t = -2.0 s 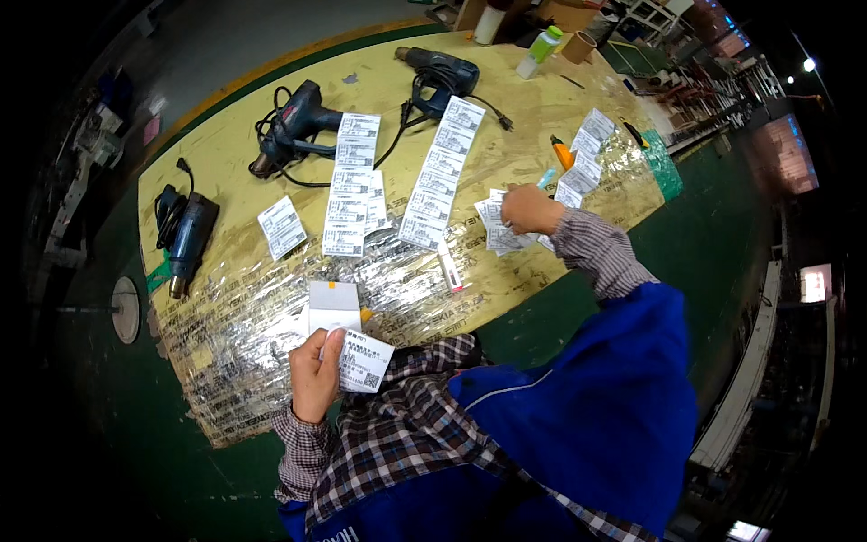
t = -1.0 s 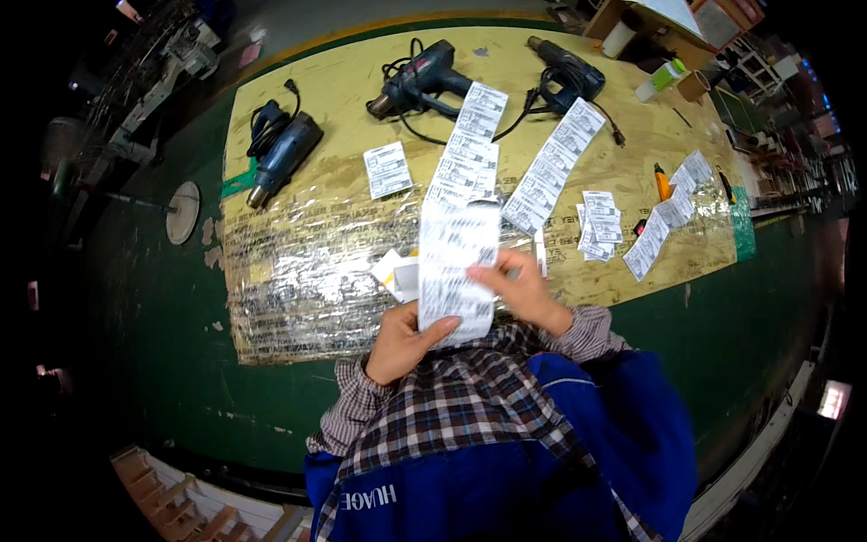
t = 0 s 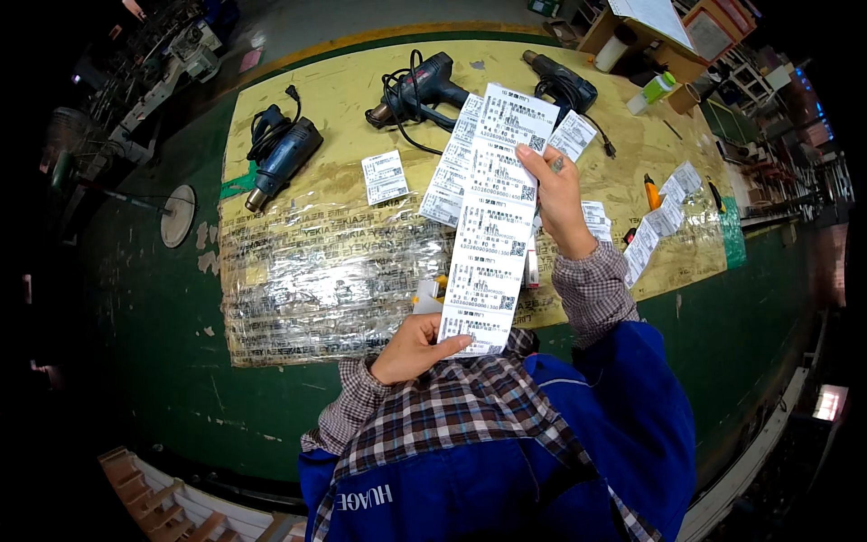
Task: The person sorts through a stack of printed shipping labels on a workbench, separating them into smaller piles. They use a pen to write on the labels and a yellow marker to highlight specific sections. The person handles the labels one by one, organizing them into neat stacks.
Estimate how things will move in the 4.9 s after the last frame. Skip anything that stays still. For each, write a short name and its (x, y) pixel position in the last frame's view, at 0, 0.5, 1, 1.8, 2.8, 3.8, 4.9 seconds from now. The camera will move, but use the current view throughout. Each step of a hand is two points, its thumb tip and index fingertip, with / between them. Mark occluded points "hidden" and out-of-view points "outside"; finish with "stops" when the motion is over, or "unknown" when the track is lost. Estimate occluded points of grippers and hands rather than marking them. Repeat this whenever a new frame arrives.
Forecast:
long white printed label strip: (497, 220) (497, 211) (501, 207) (520, 189) (544, 185) (585, 152) (557, 188)
folded bundle of white labels: hidden hidden hidden hidden (454, 348) (454, 342) (344, 324)
strip of yellow tape: hidden hidden hidden hidden (456, 347) (451, 339) (339, 324)
light blue pen: (555, 165) (553, 150) (559, 141) (616, 90) (634, 77) hidden hidden
left hand: (467, 341)/(476, 331) (465, 341)/(472, 335) (466, 347)/(473, 333) (442, 323)/(450, 309) (461, 339)/(471, 319) (441, 339)/(456, 320) (483, 259)/(495, 256)
right hand: (523, 148)/(509, 146) (523, 131)/(512, 136) (530, 124)/(521, 127) (594, 74)/(587, 77) (609, 63)/(606, 68) (651, 89)/(648, 90) (617, 69)/(601, 71)

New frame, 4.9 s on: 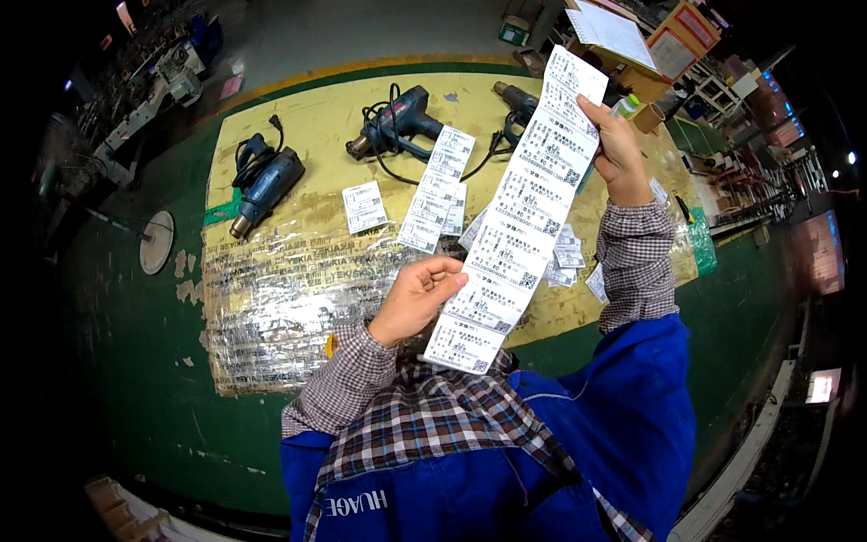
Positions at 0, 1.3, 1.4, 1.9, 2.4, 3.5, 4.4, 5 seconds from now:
long white printed label strip: (528, 210) (478, 216) (479, 221) (461, 277) (461, 323) (463, 343) (490, 326) (474, 311)
short torn-off label strip: hidden hidden hidden hidden hidden hidden (595, 289) (629, 240)
light blue pen: hidden (543, 153) (546, 153) (570, 163) (474, 251) (504, 286) (608, 282) (627, 277)
left hand: (464, 279)/(474, 276) (451, 249)/(463, 236) (444, 252)/(460, 245) (424, 275)/(446, 264) (434, 295)/(447, 296) (440, 319)/(425, 335) (490, 284)/(476, 304) (466, 269)/(466, 291)
right hand: (581, 97)/(567, 99) (504, 141)/(487, 147) (508, 144)/(493, 150) (533, 154)/(544, 143) (455, 274)/(444, 262) (487, 322)/(489, 310) (594, 287)/(596, 280) (600, 271)/(596, 260)

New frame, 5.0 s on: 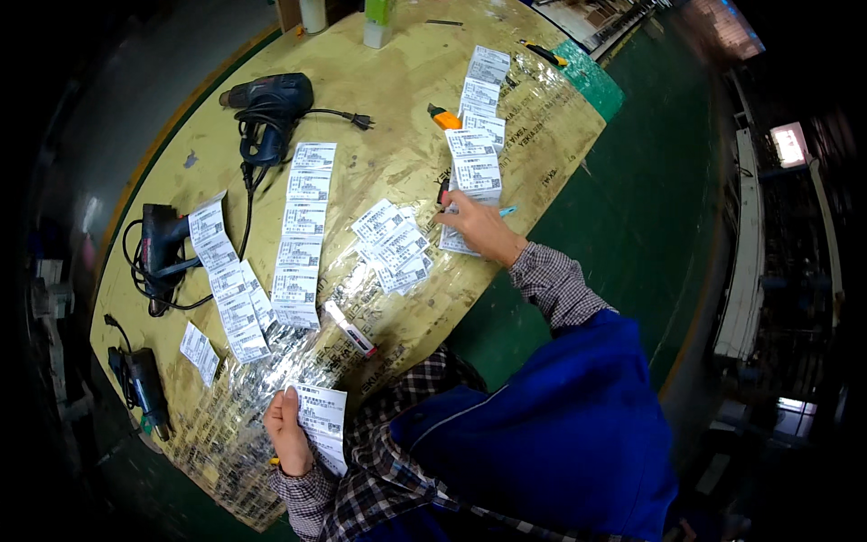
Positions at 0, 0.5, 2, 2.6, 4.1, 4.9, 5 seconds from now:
long white printed label strip: (322, 423) (320, 418) (300, 353) (306, 255) (306, 242) stops
folded bundle of white labels: hidden hidden (278, 468) (278, 468) (292, 466) (246, 464) (241, 416)
strip of yellow tape: hidden hidden (274, 469) (274, 469) (292, 453) (266, 493) (271, 501)
light blue pen: (499, 213) (510, 246) (338, 326) (355, 209) hidden (300, 452) (307, 419)
left hand: (286, 389)/(303, 408) (286, 381)/(300, 404) (312, 415)/(308, 406) (297, 367)/(299, 363) (289, 456)/(284, 452) (278, 513)/(266, 510) (281, 522)/(271, 522)
right hand: (459, 227)/(444, 220) (474, 239)/(469, 207) (300, 322)/(305, 322) (326, 214)/(332, 216) (302, 449)/(286, 436) (244, 438)/(258, 437) (246, 391)/(255, 394)

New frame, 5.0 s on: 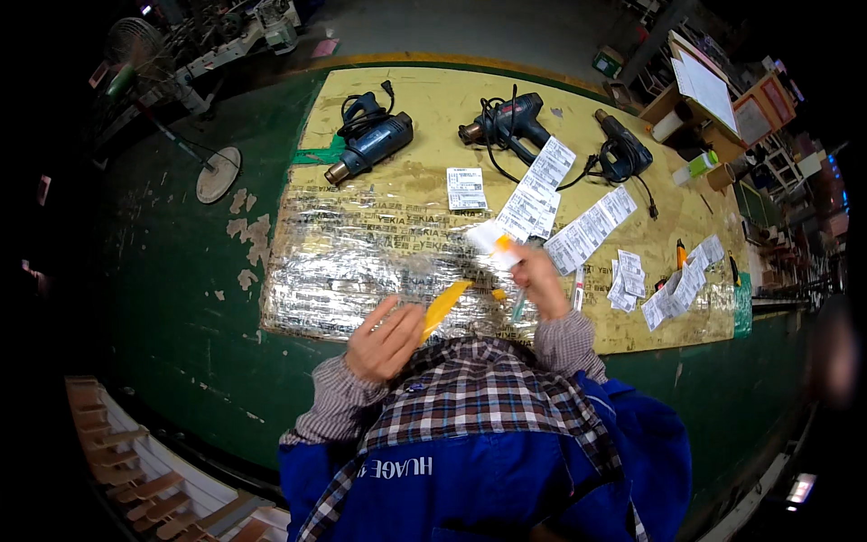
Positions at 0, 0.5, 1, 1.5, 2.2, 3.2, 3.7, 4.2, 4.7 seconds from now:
folded bundle of white labels: (494, 244) (526, 256) (497, 259) (502, 266) (488, 274) (563, 310) (561, 318) (557, 314) (565, 321)
strip of yellow tape: (442, 308) (361, 303) stops
light blue pen: (520, 301) (534, 310) (533, 293) (533, 294) (532, 295) (581, 369) (586, 365) stops
left hand: (420, 330)/(418, 319) (360, 304)/(345, 306) (369, 314)/(322, 277) (331, 275)/(317, 280) (425, 276)/(431, 260) (553, 302)/(529, 314) (552, 305)/(543, 313) (549, 302)/(541, 308) (553, 308)/(551, 314)
right hand: (515, 240)/(505, 249) (533, 251)/(521, 253) (512, 263)/(503, 278) (518, 270)/(507, 277) (504, 286)/(495, 284) (548, 338)/(564, 318) (557, 340)/(574, 324) (555, 340)/(565, 325) (574, 333)/(581, 321)

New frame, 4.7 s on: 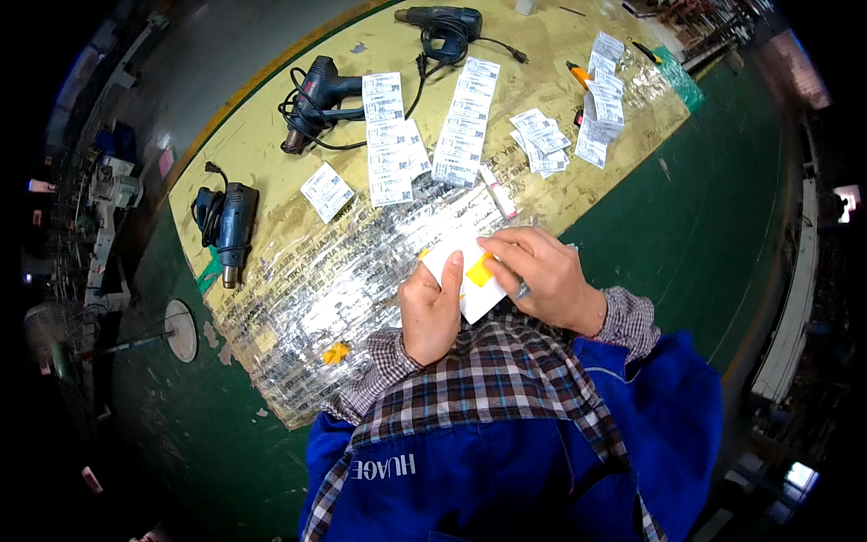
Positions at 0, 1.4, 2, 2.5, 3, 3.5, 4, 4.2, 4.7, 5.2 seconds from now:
folded bundle of white labels: (467, 275) (461, 270) (458, 285) (459, 293) (470, 321) (459, 286) (442, 268) (449, 274) (476, 252) (462, 267)
light blue pen: (528, 286) (546, 282) (538, 285) (536, 292) (540, 277) (519, 296) (529, 271) (521, 280) (547, 280) (541, 287)
left hand: (457, 258)/(464, 259) (443, 263)/(450, 251) (434, 254)/(458, 254) (440, 264)/(457, 258) (461, 293)/(470, 286) (449, 270)/(457, 261) (427, 277)/(442, 259) (437, 279)/(444, 261) (433, 286)/(435, 259) (449, 271)/(417, 217)
right hand: (494, 269)/(491, 253) (501, 276)/(505, 252) (488, 306)/(480, 300) (491, 315)/(484, 311) (495, 294)/(485, 285) (481, 309)/(474, 289) (504, 266)/(495, 243) (491, 273)/(495, 239) (521, 241)/(513, 239) (494, 268)/(483, 254)

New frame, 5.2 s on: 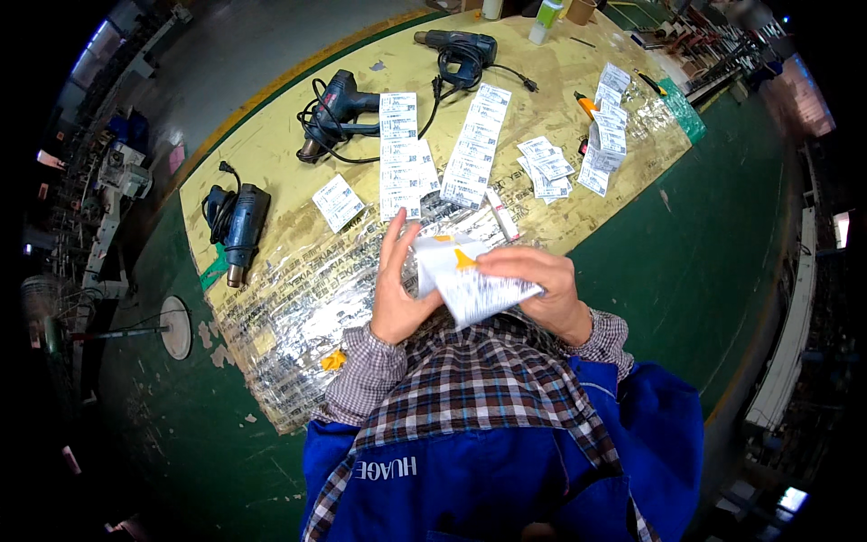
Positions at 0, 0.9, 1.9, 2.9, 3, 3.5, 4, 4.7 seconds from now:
folded bundle of white labels: (467, 279) (445, 307) (471, 272) (485, 253) (485, 250) (501, 230) (523, 217) (544, 204)
light blue pen: (541, 303) (528, 315) (539, 242) (540, 219) (542, 216) (565, 189) (593, 157) (630, 118)
left hand: (454, 283)/(428, 230) (435, 310)/(432, 292) (454, 324)/(461, 300) (471, 304)/(483, 297) (472, 300)/(485, 293) (472, 318)/(485, 304) (483, 329)/(493, 319) (474, 328)/(484, 322)
right hand: (498, 282)/(489, 267) (478, 315)/(474, 290) (483, 246)/(478, 243) (492, 214)/(484, 212) (492, 213)/(484, 210) (521, 176)/(512, 174) (555, 137)/(548, 136) (599, 98)/(597, 98)

